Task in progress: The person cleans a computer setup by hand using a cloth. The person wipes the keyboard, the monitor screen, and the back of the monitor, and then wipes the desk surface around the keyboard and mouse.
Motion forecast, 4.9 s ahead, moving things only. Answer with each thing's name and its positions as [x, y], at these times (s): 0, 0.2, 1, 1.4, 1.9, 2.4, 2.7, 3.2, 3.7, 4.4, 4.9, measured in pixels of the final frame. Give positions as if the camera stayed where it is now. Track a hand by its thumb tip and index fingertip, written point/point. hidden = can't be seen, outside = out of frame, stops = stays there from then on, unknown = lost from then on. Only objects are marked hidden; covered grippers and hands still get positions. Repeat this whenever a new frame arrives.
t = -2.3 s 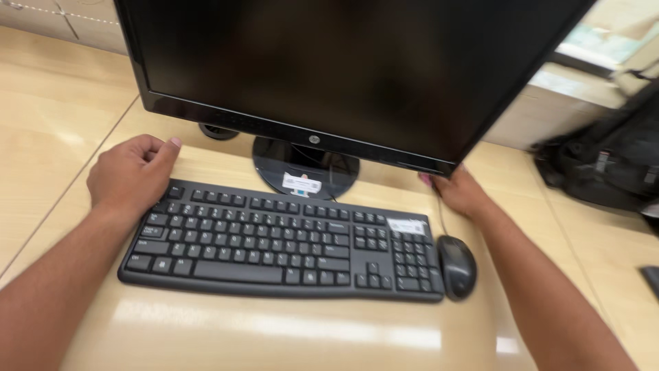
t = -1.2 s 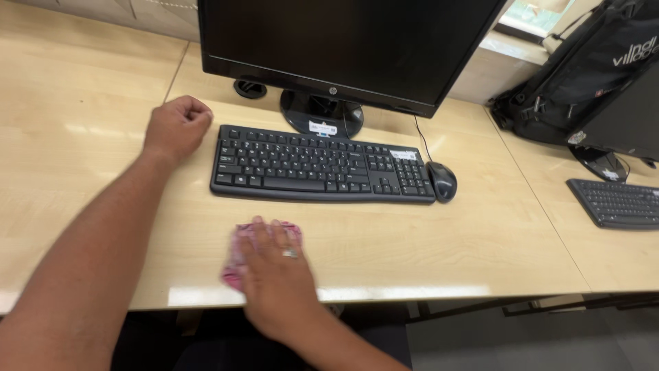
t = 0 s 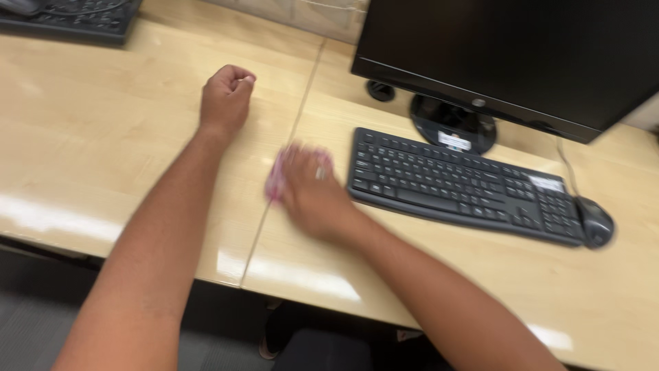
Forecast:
pink floral cloth: [293, 172] [312, 96] [327, 82] [282, 248] [564, 280] [514, 285] [565, 293] [452, 273] outside [584, 133] outside
left hand: [253, 80]/[256, 83] [251, 80]/[254, 81] [266, 93]/[262, 92] [263, 96]/[255, 97] [282, 128]/[269, 135] [298, 144]/[291, 146] [303, 147]/[293, 146] [294, 151]/[288, 154] [293, 153]/[284, 155] [288, 157]/[278, 160] [297, 156]/[289, 157]
right hand: [281, 186]/[292, 149] [292, 102]/[314, 80] [306, 77]/[336, 67] [280, 268]/[280, 232] [526, 270]/[524, 265] [502, 296]/[510, 275] [589, 298]/[603, 295] [449, 269]/[457, 265] outside [588, 126]/[576, 126] outside

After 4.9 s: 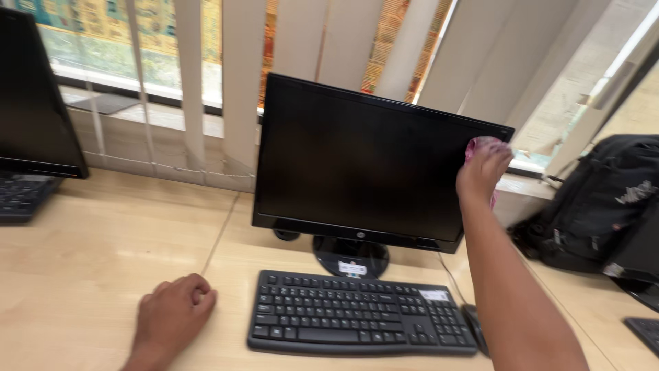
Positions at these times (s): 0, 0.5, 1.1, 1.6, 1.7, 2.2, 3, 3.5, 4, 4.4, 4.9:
pink floral cloth: [482, 155] [302, 132] [240, 303] [240, 312] [239, 311] outside outside outside outside outside [212, 309]
left hand: [212, 294]/[205, 296] [216, 288]/[209, 293] [185, 264]/[192, 267] [246, 322]/[235, 299] [248, 319]/[243, 306] [182, 336]/[199, 309] outside outside [155, 291]/[151, 282] [155, 292]/[150, 293] [114, 271]/[111, 275]
right hand: [489, 150]/[502, 152] [273, 141]/[264, 121] [265, 277]/[255, 267] [252, 308]/[257, 302] [248, 306]/[254, 300] [242, 329]/[249, 324] [246, 346]/[237, 352] [269, 350]/[274, 330] outside outside/[381, 352] [167, 317]/[197, 272]

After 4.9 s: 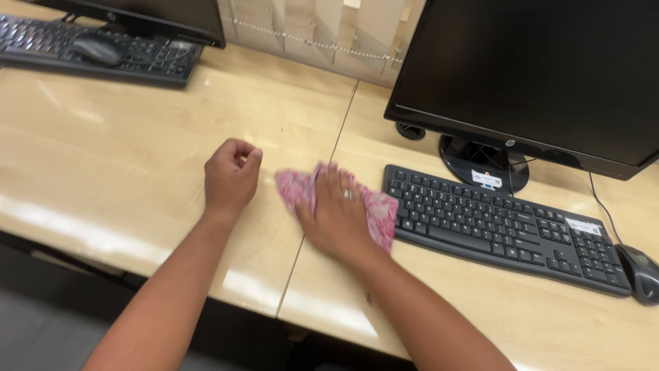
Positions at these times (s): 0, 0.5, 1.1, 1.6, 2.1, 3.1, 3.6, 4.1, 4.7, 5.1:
pink floral cloth: [338, 204] [388, 142] [377, 151] [357, 199] [330, 250] [300, 234] [303, 228] [227, 134] [113, 203] [46, 213]
black rectangular keyboard: [88, 52] [88, 52] [88, 52] [88, 52] [88, 52] [88, 52] [88, 52] [88, 52] outside outside
black wired mouse: [98, 48] [98, 48] [98, 48] [98, 48] [98, 48] [98, 48] [98, 48] [98, 48] [98, 48] [89, 220]
left hand: [257, 153]/[254, 156] [253, 157]/[248, 160] [249, 160]/[244, 165] [235, 178]/[233, 158] [121, 182]/[122, 150] outside outside outside/[6, 64] outside outside
right hand: [301, 202]/[325, 168] [361, 118]/[389, 104] [333, 132]/[357, 117] [311, 184]/[337, 164] [278, 236]/[311, 209] [251, 192]/[296, 181] [271, 211]/[314, 201] [223, 104]/[233, 99] [81, 151]/[135, 152] outside/[44, 152]

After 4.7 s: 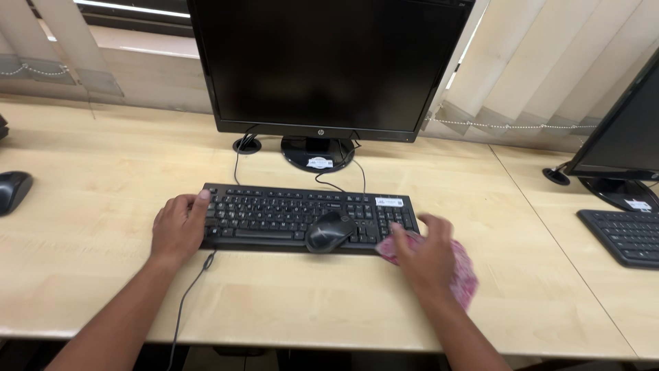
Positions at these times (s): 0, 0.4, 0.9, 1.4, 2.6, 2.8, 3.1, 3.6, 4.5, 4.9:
pink floral cloth: [441, 263] [399, 282] [508, 276] [538, 294] [533, 295] [535, 298] [542, 297] [540, 288] [548, 298] [525, 284]
black rectangular keyboard: [309, 220] [300, 230] [308, 222] [295, 220] [305, 217] [305, 217] [305, 217] [305, 217] [305, 217] [289, 210]
black wired mouse: [329, 233] [335, 290] [459, 225] [486, 235] [470, 243] [473, 239] [478, 237] [478, 234] [476, 242] [465, 228]
thin black cable with tag: [208, 263] [208, 263] [208, 263] [208, 263] [261, 147] [198, 262] [208, 251] [208, 251] [211, 279] [200, 255]
left hand: [206, 194]/[197, 202] [215, 217]/[181, 193] [235, 262]/[214, 195] [222, 254]/[192, 193] [256, 156]/[251, 152] [238, 174]/[225, 172] [203, 158]/[197, 171] outside outside [187, 212]/[165, 195]
right hand: [395, 227]/[419, 220] [313, 265]/[346, 234] [448, 232]/[468, 217] [473, 244]/[499, 222] [458, 249]/[496, 227] [460, 244]/[499, 224] [462, 244]/[511, 221] [481, 228]/[508, 228] [490, 230]/[512, 229] [490, 250]/[501, 248]

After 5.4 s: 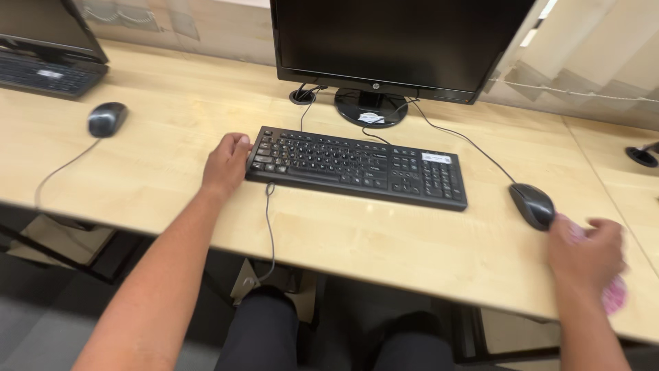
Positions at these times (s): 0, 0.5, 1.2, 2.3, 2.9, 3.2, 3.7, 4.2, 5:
pink floral cloth: [600, 273] [515, 202] [373, 154] [398, 159] [393, 166] [390, 199] stops
black rectangular keyboard: [355, 168] [363, 159] [363, 158] [398, 159] [396, 169] [397, 164] stops
thin black cable with tag: [270, 192] [270, 192] [283, 202] [256, 150] [253, 153] [248, 146] [256, 147] [273, 166] [265, 168]
left hand: [245, 138]/[246, 142] [256, 104]/[252, 100] [279, 295]/[266, 281] [205, 179]/[196, 208] [213, 152]/[201, 134] [224, 150]/[217, 130] [230, 338]/[221, 355] [278, 259]/[279, 267] [278, 239]/[282, 245]
right hand: [562, 222]/[591, 228] [484, 207]/[542, 184] [335, 188]/[324, 124] [360, 182]/[354, 116] [354, 195]/[364, 128] [362, 201]/[379, 167] [364, 206]/[377, 192] [366, 207]/[379, 196] [366, 205]/[381, 197]

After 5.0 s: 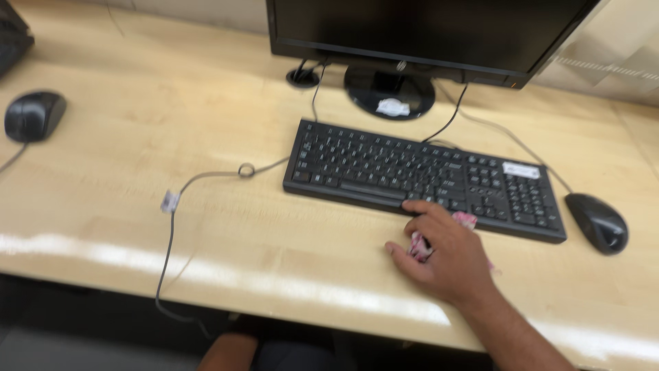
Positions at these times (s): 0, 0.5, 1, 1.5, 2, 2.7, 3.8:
pink floral cloth: [432, 241] [441, 242] [437, 249] [445, 252] [449, 251] [420, 256] [405, 161]
black rectangular keyboard: [424, 180] [424, 180] [424, 180] [424, 180] [424, 180] [424, 180] [408, 194]
thin black cable with tag: [246, 170] [245, 177] [248, 174] [245, 170] [242, 159] [229, 124] [269, 107]
left hand: [266, 254]/[271, 259] [267, 243]/[273, 247] [266, 357]/[265, 366] [239, 59]/[218, 70] [242, 178]/[210, 110] [219, 52]/[211, 26] [315, 133]/[312, 136]
right hand: [393, 248]/[412, 236] [397, 250]/[412, 238] [398, 254]/[413, 244] [403, 255]/[417, 248] [410, 254]/[423, 243] [373, 264]/[390, 247] [402, 171]/[406, 162]

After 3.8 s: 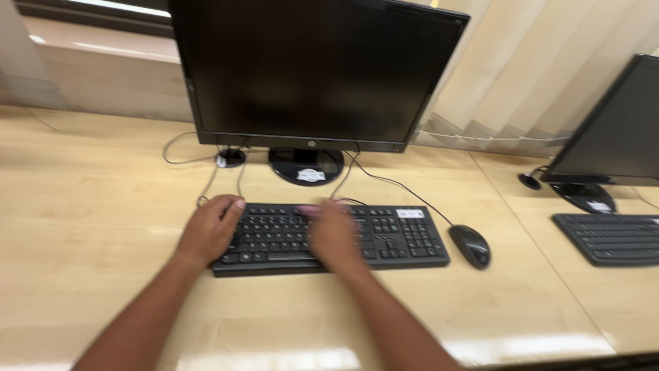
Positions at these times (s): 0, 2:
pink floral cloth: [319, 212] [413, 145]
black rectangular keyboard: [329, 238] [276, 263]
right hand: [318, 220]/[321, 213] [415, 147]/[412, 141]

